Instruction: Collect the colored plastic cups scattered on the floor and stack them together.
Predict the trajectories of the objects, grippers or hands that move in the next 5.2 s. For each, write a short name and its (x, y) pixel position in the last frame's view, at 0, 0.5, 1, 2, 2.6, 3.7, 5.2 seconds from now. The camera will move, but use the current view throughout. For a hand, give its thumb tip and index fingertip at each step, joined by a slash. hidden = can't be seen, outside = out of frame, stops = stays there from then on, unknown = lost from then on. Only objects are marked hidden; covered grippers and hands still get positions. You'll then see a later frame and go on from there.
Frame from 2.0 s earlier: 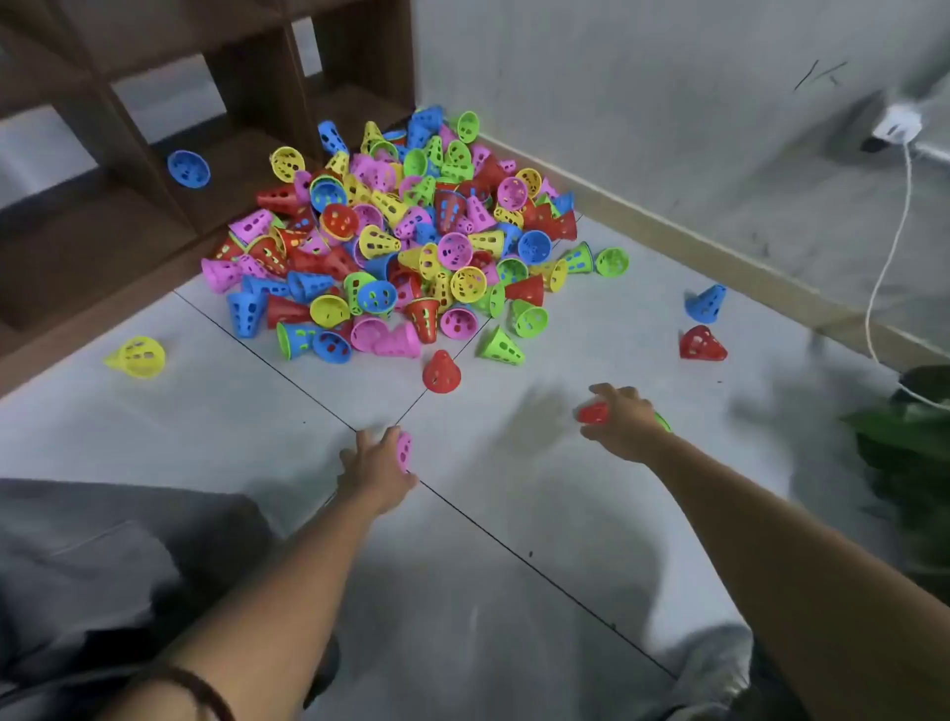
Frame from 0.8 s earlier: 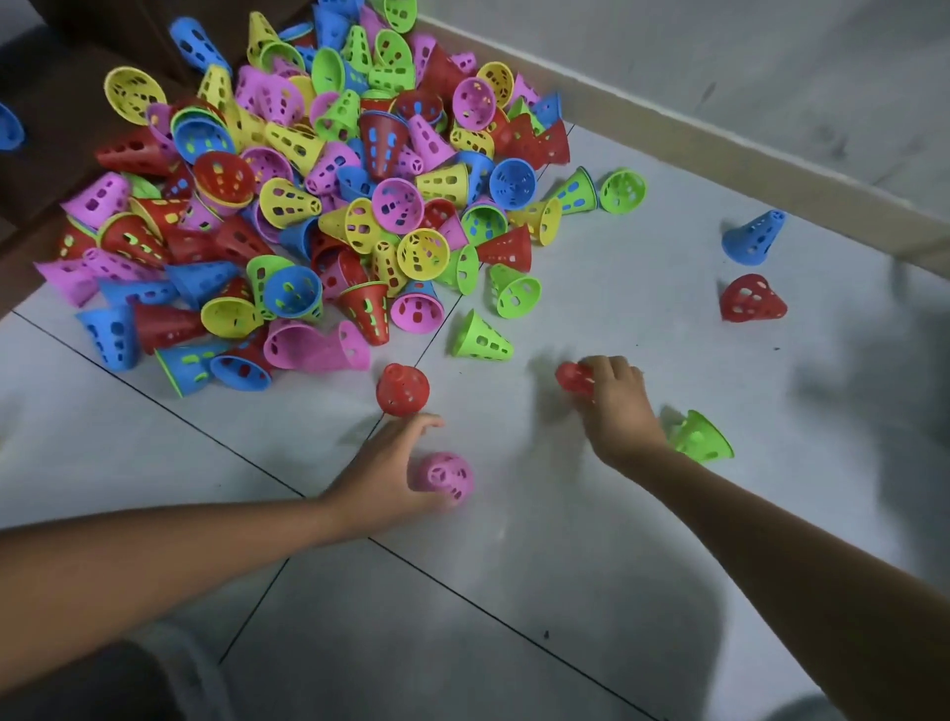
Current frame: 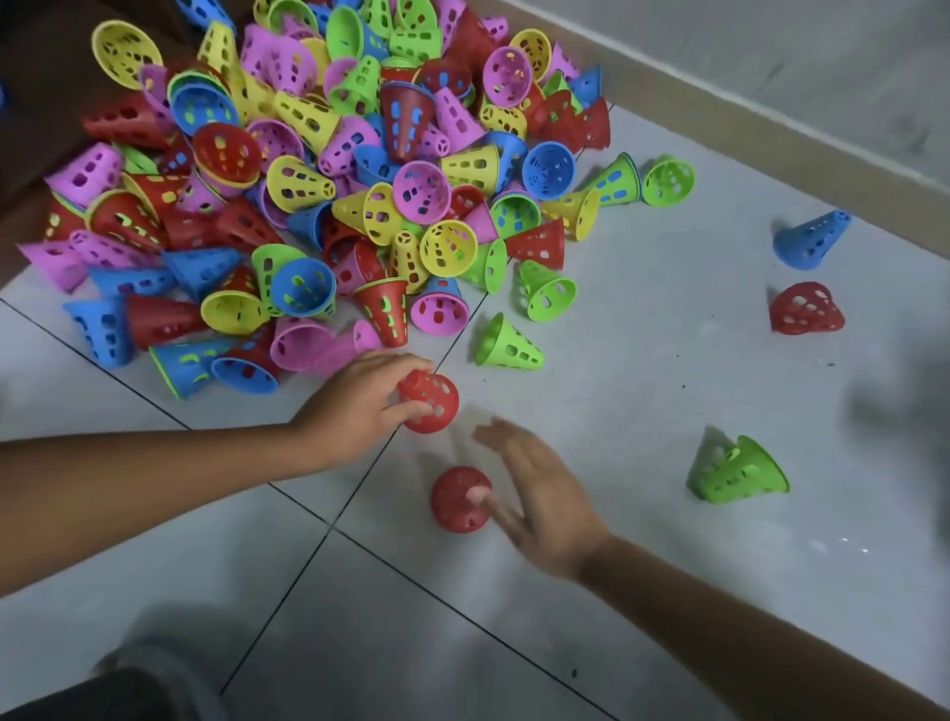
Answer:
red plastic cup: (429, 401) (473, 497) (472, 505) (447, 559) hidden hidden hidden
green plastic cup: (744, 471) (744, 471) (715, 452) (455, 510) (460, 496) (460, 496) hidden
pink plastic cup: (350, 345) (350, 345) (350, 345) (350, 345) (350, 345) (366, 381) (453, 469)
green plastic cup: (508, 346) (508, 346) (508, 346) (508, 346) (508, 346) (505, 345) (519, 390)
left hand: (429, 409)/(430, 367) (485, 518)/(496, 466) (478, 538)/(493, 491) (136, 557)/(134, 519) (282, 419)/(279, 405) (365, 399)/(365, 349) (460, 492)/(442, 431)
right hand: (474, 483)/(478, 435) (728, 436)/(815, 430) (686, 468)/(739, 446) (477, 523)/(456, 481) (507, 423)/(474, 367) (519, 386)/(497, 319) (528, 414)/(516, 331)

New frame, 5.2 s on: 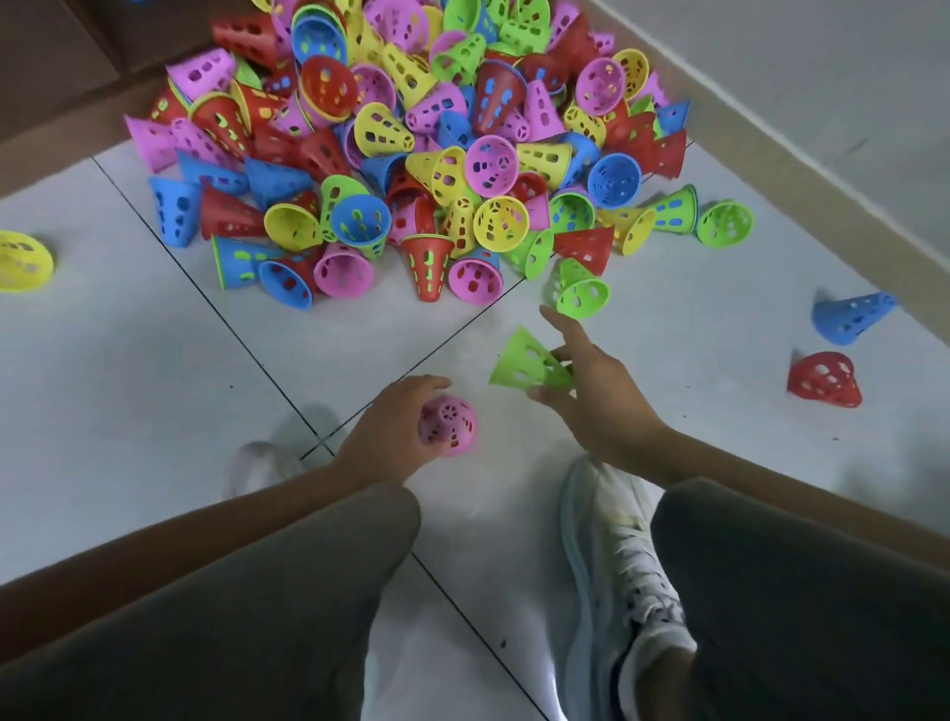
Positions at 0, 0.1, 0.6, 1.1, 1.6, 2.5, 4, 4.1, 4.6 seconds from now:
green plastic cup: (528, 364) (523, 376) (447, 415) (452, 397) (454, 389) (454, 389) hidden hidden hidden
red cup with green cup nested inside: (426, 265) (426, 265) (426, 265) (426, 265) (426, 265) (430, 273) (441, 396) (441, 396) hidden
blue cup with red and pink cups nested inside: (475, 278) (475, 278) (475, 278) (475, 278) (475, 278) (513, 320) (483, 359) (465, 371) (462, 401)
left hand: (448, 444)/(447, 385) (454, 443)/(445, 375) (341, 354)/(340, 355) (360, 325)/(359, 318) (430, 276)/(421, 217) (426, 307)/(429, 241) (427, 367)/(419, 365) (409, 366)/(404, 363) (389, 339)/(392, 338)
right hand: (531, 385)/(542, 305) (525, 398)/(544, 313) (448, 420)/(450, 358) (444, 395)/(452, 355) (470, 294)/(467, 244) (493, 349)/(528, 322) (462, 402)/(486, 337) (447, 418)/(465, 350) (474, 418)/(492, 345)

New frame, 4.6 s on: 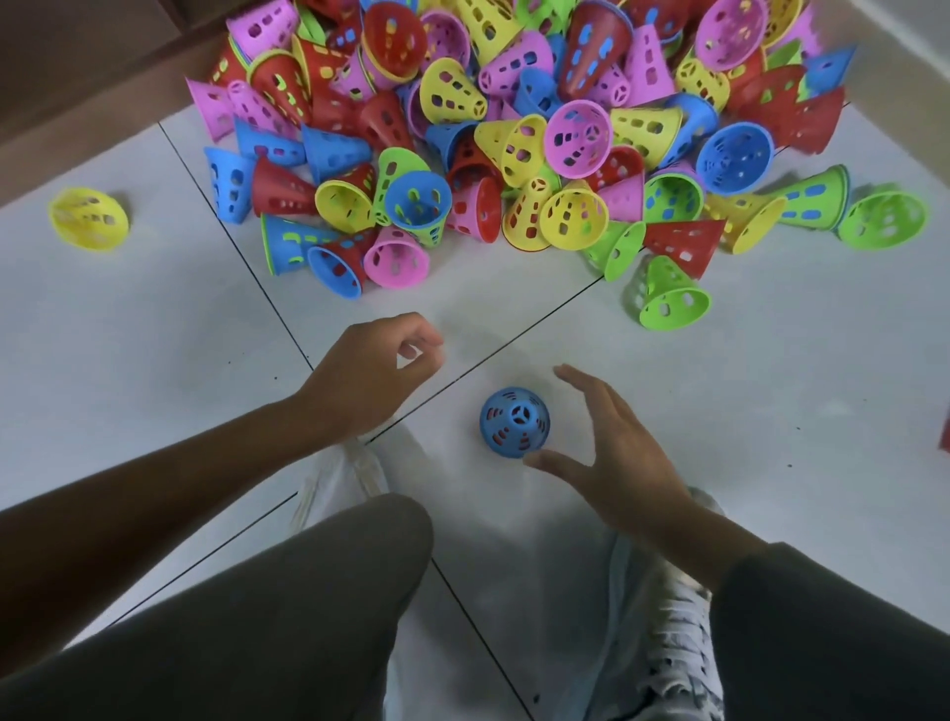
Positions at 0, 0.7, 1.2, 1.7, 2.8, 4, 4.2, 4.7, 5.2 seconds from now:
green cup with blue cup nested inside: (417, 201) (417, 201) (433, 231) (430, 256) (472, 389) (530, 426) (539, 426) (517, 438) hidden
green plastic cup: (671, 297) (671, 297) (663, 273) (662, 294) (635, 369) (629, 403) (639, 403) (560, 389) (523, 413)
left hand: (438, 350)/(441, 348) (409, 288)/(404, 227) (433, 283)/(419, 249) (440, 298)/(422, 281) (508, 431)/(446, 341) (519, 447)/(537, 381) (535, 446)/(556, 360) (480, 436)/(496, 361) (416, 377)/(424, 331)
right hand: (527, 456)/(557, 366) (646, 307)/(678, 236) (630, 309)/(673, 214) (651, 334)/(670, 256) (592, 392)/(638, 352) (599, 422)/(625, 395) (615, 415)/(639, 399) (523, 429)/(580, 379) (511, 448)/(531, 389)

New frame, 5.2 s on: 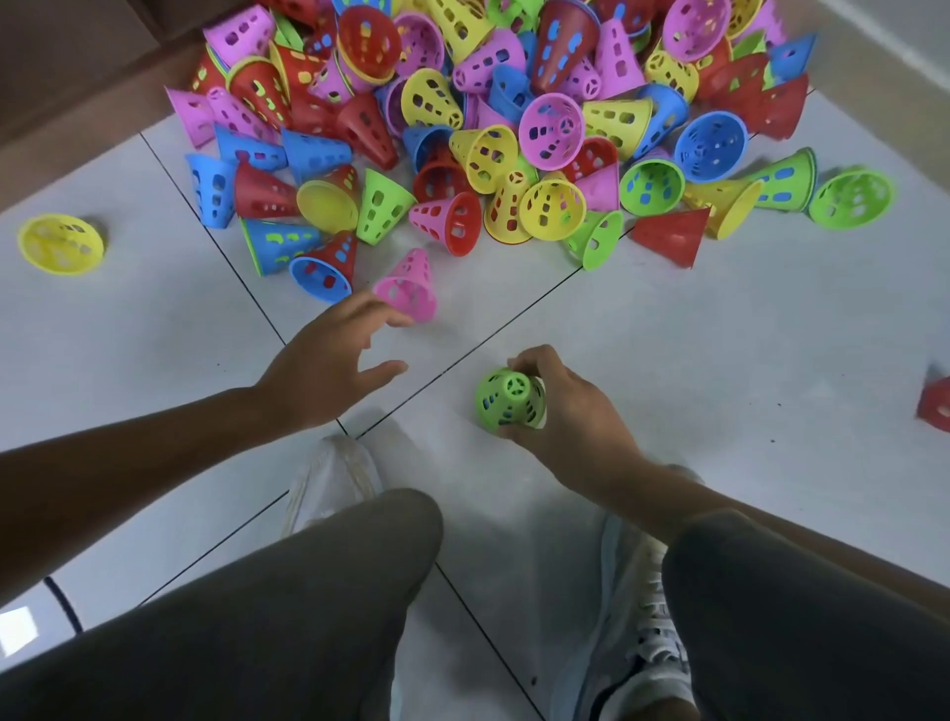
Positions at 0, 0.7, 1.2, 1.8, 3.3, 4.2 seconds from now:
pink plastic cup: (407, 288) (413, 295) (435, 353) (432, 313) (511, 400) hidden
green plastic cup: (595, 239) (595, 239) (595, 238) (618, 285) (588, 346) (480, 340)
left hand: (403, 368)/(409, 323) (429, 335)/(425, 287) (453, 373)/(425, 347) (452, 322)/(437, 324) (476, 416)/(470, 367) (343, 274)/(318, 247)
right hand: (498, 433)/(515, 374) (570, 315)/(573, 285) (568, 281)/(578, 234) (610, 317)/(618, 290) (568, 388)/(593, 329) (489, 382)/(487, 311)

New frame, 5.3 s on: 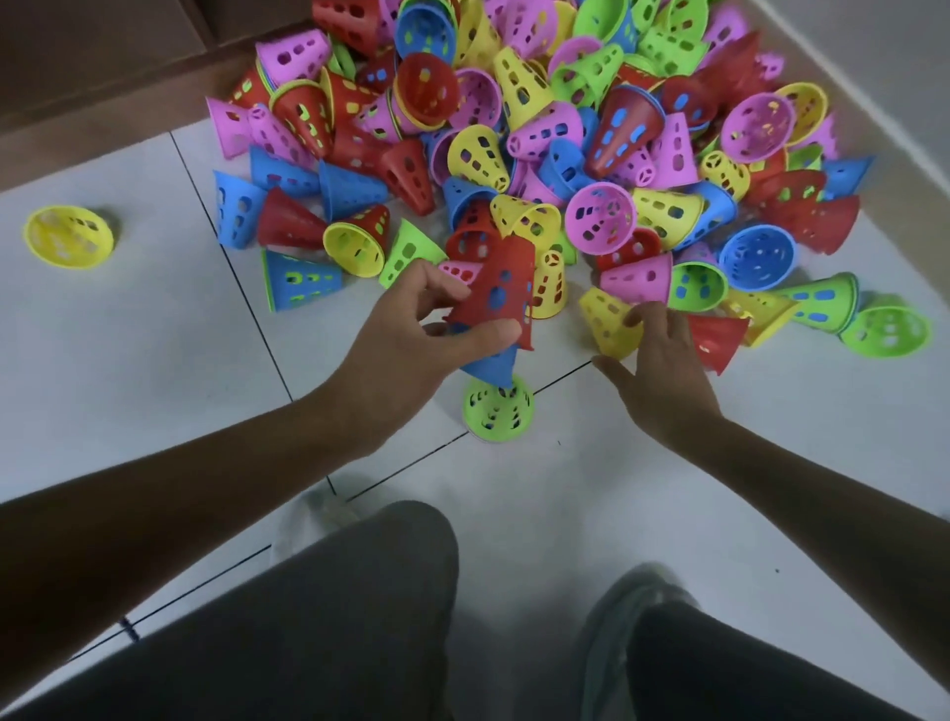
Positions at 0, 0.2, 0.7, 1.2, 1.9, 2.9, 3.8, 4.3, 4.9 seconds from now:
red cup with blue cup nested inside: (494, 305) (537, 337) (534, 422) (496, 471) (496, 471) hidden hidden hidden hidden
yellow plastic cup: (610, 323) (642, 340) (681, 380) (608, 345) (490, 392) (496, 406) (496, 406) (496, 406) hidden
blue cup with green cup nested inside: (298, 279) (298, 279) (298, 279) (298, 279) (298, 279) (310, 273) (366, 299) (485, 334) (497, 386)
yellow cup with red cup nested inside: (548, 285) (548, 285) (548, 285) (548, 285) (548, 285) (548, 285) (533, 308) (544, 321) (544, 313)
left hand: (521, 336)/(464, 306) (539, 382)/(491, 336) (535, 445)/(522, 343) (491, 434)/(493, 363) (412, 359)/(403, 321) (317, 297)/(309, 240) (396, 331)/(372, 284) (536, 376)/(503, 313) (526, 417)/(508, 355)
right hand: (598, 361)/(627, 327) (619, 374)/(663, 342) (668, 394)/(700, 379) (592, 380)/(608, 346) (485, 445)/(495, 356) (529, 286)/(522, 231) (534, 330)/(534, 281) (537, 346)/(543, 301) (525, 337)/(551, 288)

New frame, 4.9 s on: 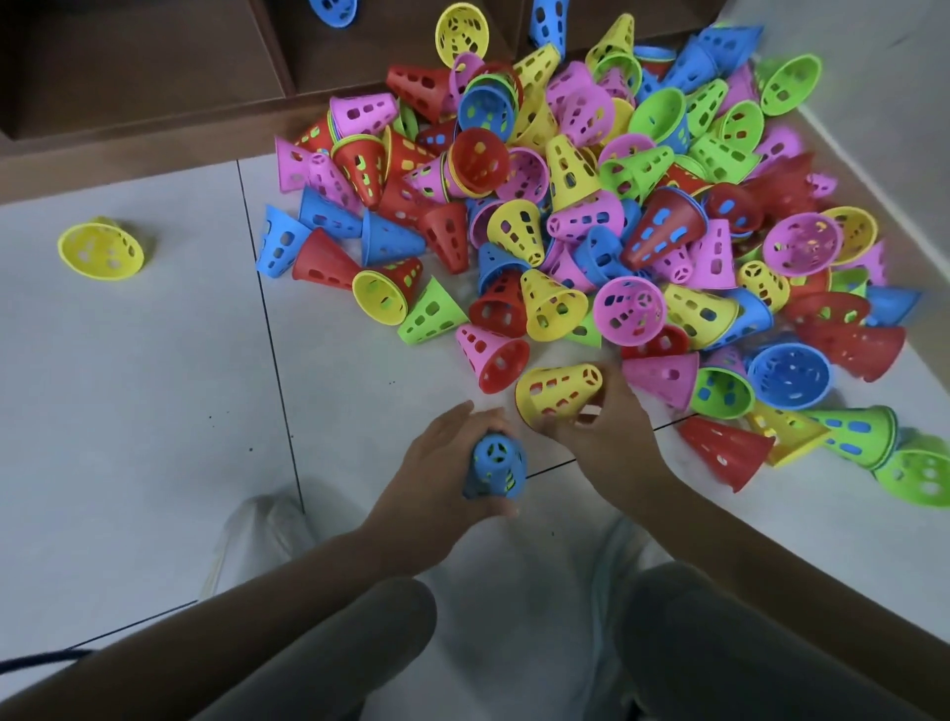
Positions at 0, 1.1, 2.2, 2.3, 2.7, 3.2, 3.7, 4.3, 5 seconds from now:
yellow cup with red cup nested inside: (558, 394) (477, 431) (482, 443) (482, 443) (482, 443) (482, 443) hidden hidden hidden
green plastic cup: (430, 314) (430, 314) (419, 373) (421, 370) (404, 370) (471, 415) (479, 431) hidden hidden
pink cup with red cup nested inside: (493, 358) (493, 358) (530, 394) (537, 397) (573, 422) (579, 408) (552, 372) (477, 429) (479, 428)
left hand: (521, 505)/(513, 436) (412, 380)/(411, 336) (415, 404)/(413, 355) (431, 400)/(418, 352) (441, 401)/(404, 336) (482, 460)/(469, 358) (468, 468)/(463, 382) (402, 426)/(399, 383) (397, 350)/(397, 282)
right hand: (534, 417)/(569, 371) (492, 418)/(489, 382) (524, 417)/(547, 387) (533, 424)/(557, 392) (556, 458)/(585, 419) (548, 436)/(580, 383) (530, 402)/(562, 351) (470, 468)/(483, 397) (524, 352)/(506, 330)

